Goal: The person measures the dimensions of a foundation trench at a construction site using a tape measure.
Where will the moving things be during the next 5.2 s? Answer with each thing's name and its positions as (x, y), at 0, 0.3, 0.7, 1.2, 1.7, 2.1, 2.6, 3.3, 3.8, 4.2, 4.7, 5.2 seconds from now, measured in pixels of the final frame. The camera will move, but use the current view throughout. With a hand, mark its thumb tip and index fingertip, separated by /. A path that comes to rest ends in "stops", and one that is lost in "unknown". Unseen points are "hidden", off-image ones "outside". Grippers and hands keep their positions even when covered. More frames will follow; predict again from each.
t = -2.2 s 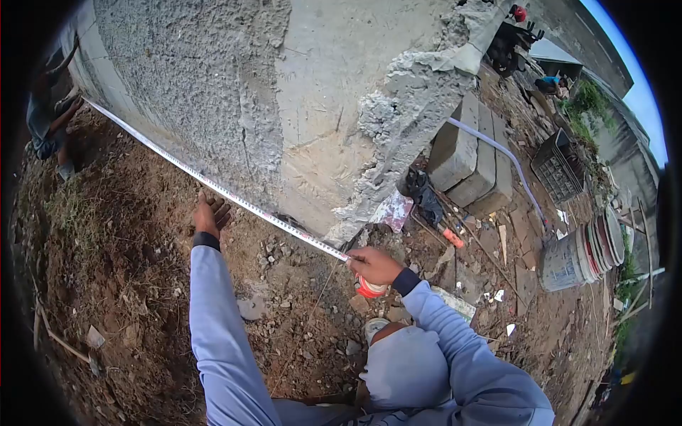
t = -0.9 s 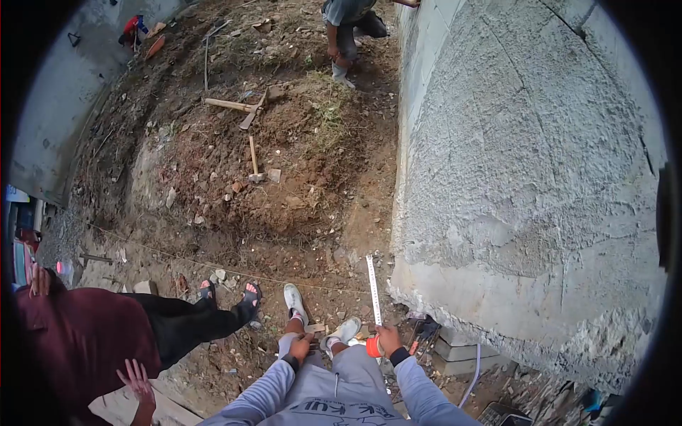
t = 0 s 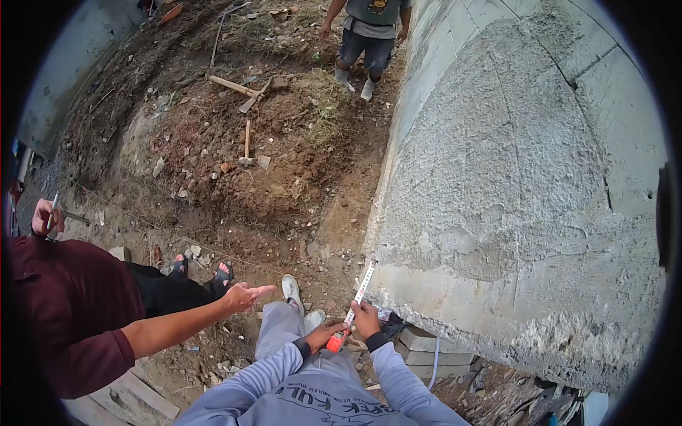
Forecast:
orange tape measure: (337, 342) (316, 341) (324, 337) (358, 365) (342, 383) (317, 383) (298, 370) (211, 360) (199, 362) (198, 362) (200, 363) (203, 375)
left hand: (344, 324)/(348, 326) (331, 332)/(333, 336) (338, 332)/(342, 336) (364, 349)/(370, 352) (347, 367)/(353, 370) (320, 367)/(324, 372) (291, 359)/(298, 361) (296, 344)/(299, 344) (297, 345)/(299, 345) (296, 346)/(298, 346) stops
right hand: (356, 303)/(353, 308) (401, 250)/(393, 252) (407, 259)/(400, 260) (390, 291)/(384, 288) (365, 331)/(366, 334) (336, 352)/(337, 353) (334, 287)/(336, 289) (329, 268)/(331, 270) (330, 268)/(332, 270) (330, 268)/(333, 269) (328, 258)/(329, 259) (329, 269)/(332, 269)

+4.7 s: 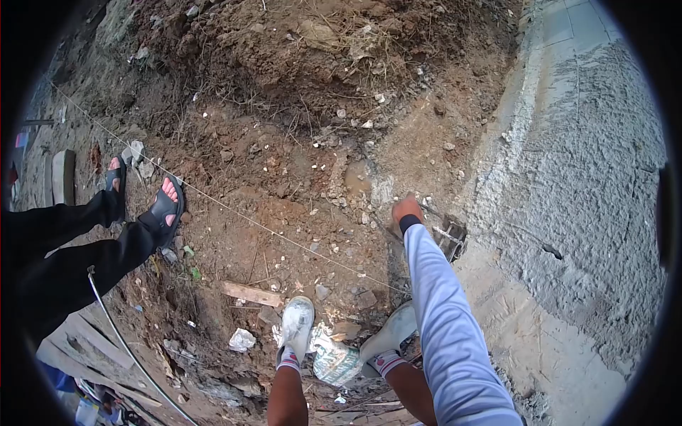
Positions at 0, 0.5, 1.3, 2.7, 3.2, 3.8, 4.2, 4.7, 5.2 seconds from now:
orange tape measure: (130, 357) (138, 370) (216, 391) (166, 365) (93, 364) (115, 348) (123, 347) (157, 331) outside
short metal rod: (437, 213) (437, 213) (409, 204) (400, 131) stops
left hand: (285, 343)/(288, 340) (284, 346)/(286, 342) (284, 341)/(283, 339) (284, 341)/(286, 342) (285, 344)/(288, 344) (284, 343)/(288, 344) (284, 341)/(289, 343) (289, 325)/(295, 329) outside
right hand: (391, 208)/(390, 210) (388, 234)/(393, 233) (420, 228)/(426, 238) (415, 228)/(419, 227) (422, 209)/(425, 211) (420, 206)/(422, 209) (421, 206)/(424, 209) (421, 208)/(425, 209) (400, 278)/(405, 279)

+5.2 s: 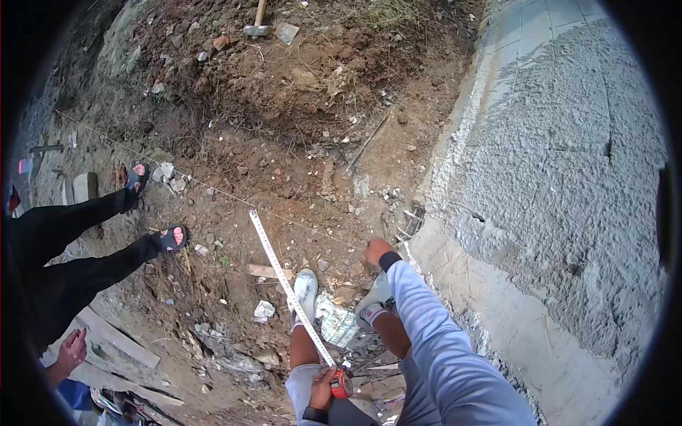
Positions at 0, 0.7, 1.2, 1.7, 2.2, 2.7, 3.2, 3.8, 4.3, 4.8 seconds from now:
orange tape measure: (340, 383) (289, 410) (238, 407) (221, 402) (237, 415) (221, 410) (215, 405) (225, 399) (195, 387) (127, 311)
left hand: (332, 369)/(339, 370) (290, 392)/(301, 396) (243, 395)/(247, 394) (222, 392)/(225, 388) (239, 405)/(242, 401) (223, 403)/(225, 398) (216, 397)/(221, 391) (227, 391)/(228, 384) (201, 368)/(206, 365) (131, 289)/(138, 290)
right hand: (370, 242)/(375, 243) (405, 364)/(407, 366) outside (417, 411)/(416, 412) outside/(415, 424) outside (416, 421)/(414, 420) (444, 380)/(444, 378) (435, 388)/(431, 389) (389, 336)/(378, 346)

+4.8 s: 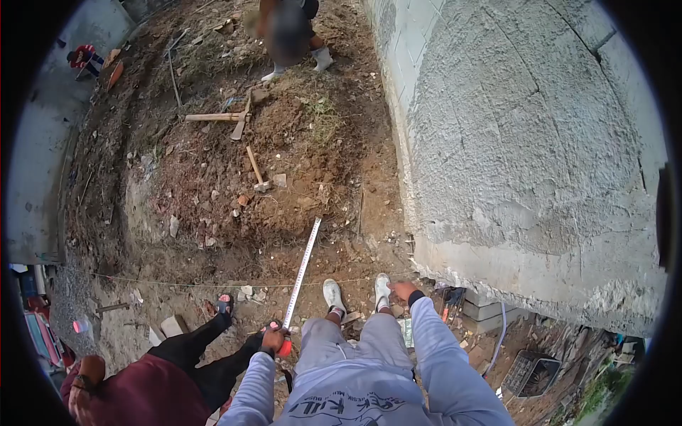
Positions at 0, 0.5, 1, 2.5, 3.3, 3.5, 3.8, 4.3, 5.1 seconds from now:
orange tape measure: (285, 346) (286, 346) (294, 349) (307, 378) (350, 381) (346, 380) (333, 383) (331, 373) (330, 358)
left hand: (285, 332)/(287, 334) (288, 334)/(289, 336) (291, 339)/(293, 338) (304, 362)/(302, 360) (349, 370)/(347, 368) (342, 369)/(339, 369) (329, 372)/(328, 371) (325, 362)/(326, 363) (323, 349)/(326, 347)
right hand: (389, 286)/(390, 293) (366, 192)/(379, 196) (335, 44)/(355, 31) (430, 280)/(428, 283) (431, 305)/(433, 306) (434, 299)/(437, 299) (445, 284)/(444, 287) (477, 282)/(480, 272) (474, 280)/(478, 275)

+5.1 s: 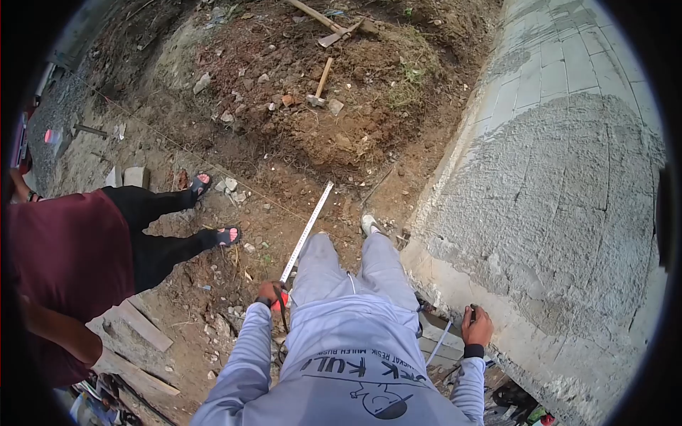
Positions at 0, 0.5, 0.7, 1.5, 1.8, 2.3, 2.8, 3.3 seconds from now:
orange tape measure: (280, 300) (275, 303) (272, 295) (386, 167) (452, 121) (499, 70) (491, 35) (495, 8)
left hand: (280, 287)/(282, 287) (278, 289)/(278, 289) (276, 282)/(278, 281) (391, 157)/(386, 161) (454, 110)/(454, 116) (499, 64)/(500, 69) (493, 28)/(490, 32) (495, 4)/(496, 7)
right hand: (471, 310)/(475, 308) (473, 309)/(476, 309) (479, 303)/(481, 303) (470, 155)/(469, 160) (496, 105)/(495, 111) (506, 56)/(504, 60) (497, 26)/(497, 27) (501, 4)/(500, 4)

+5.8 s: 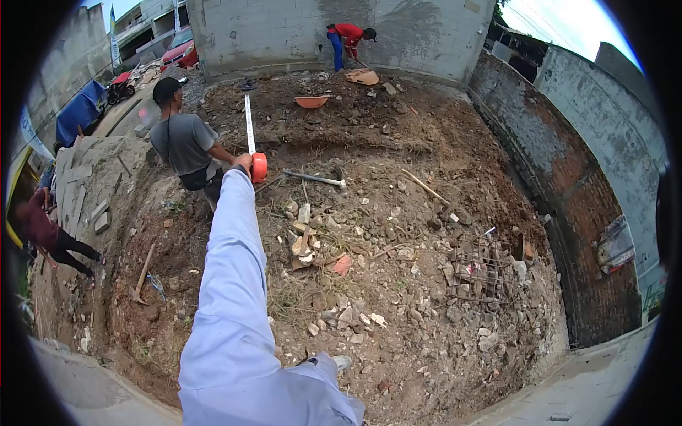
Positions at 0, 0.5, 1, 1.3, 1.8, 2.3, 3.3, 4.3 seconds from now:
orange tape measure: hidden hidden (489, 202) (515, 235) (454, 354) (417, 388) (363, 420) (469, 377)

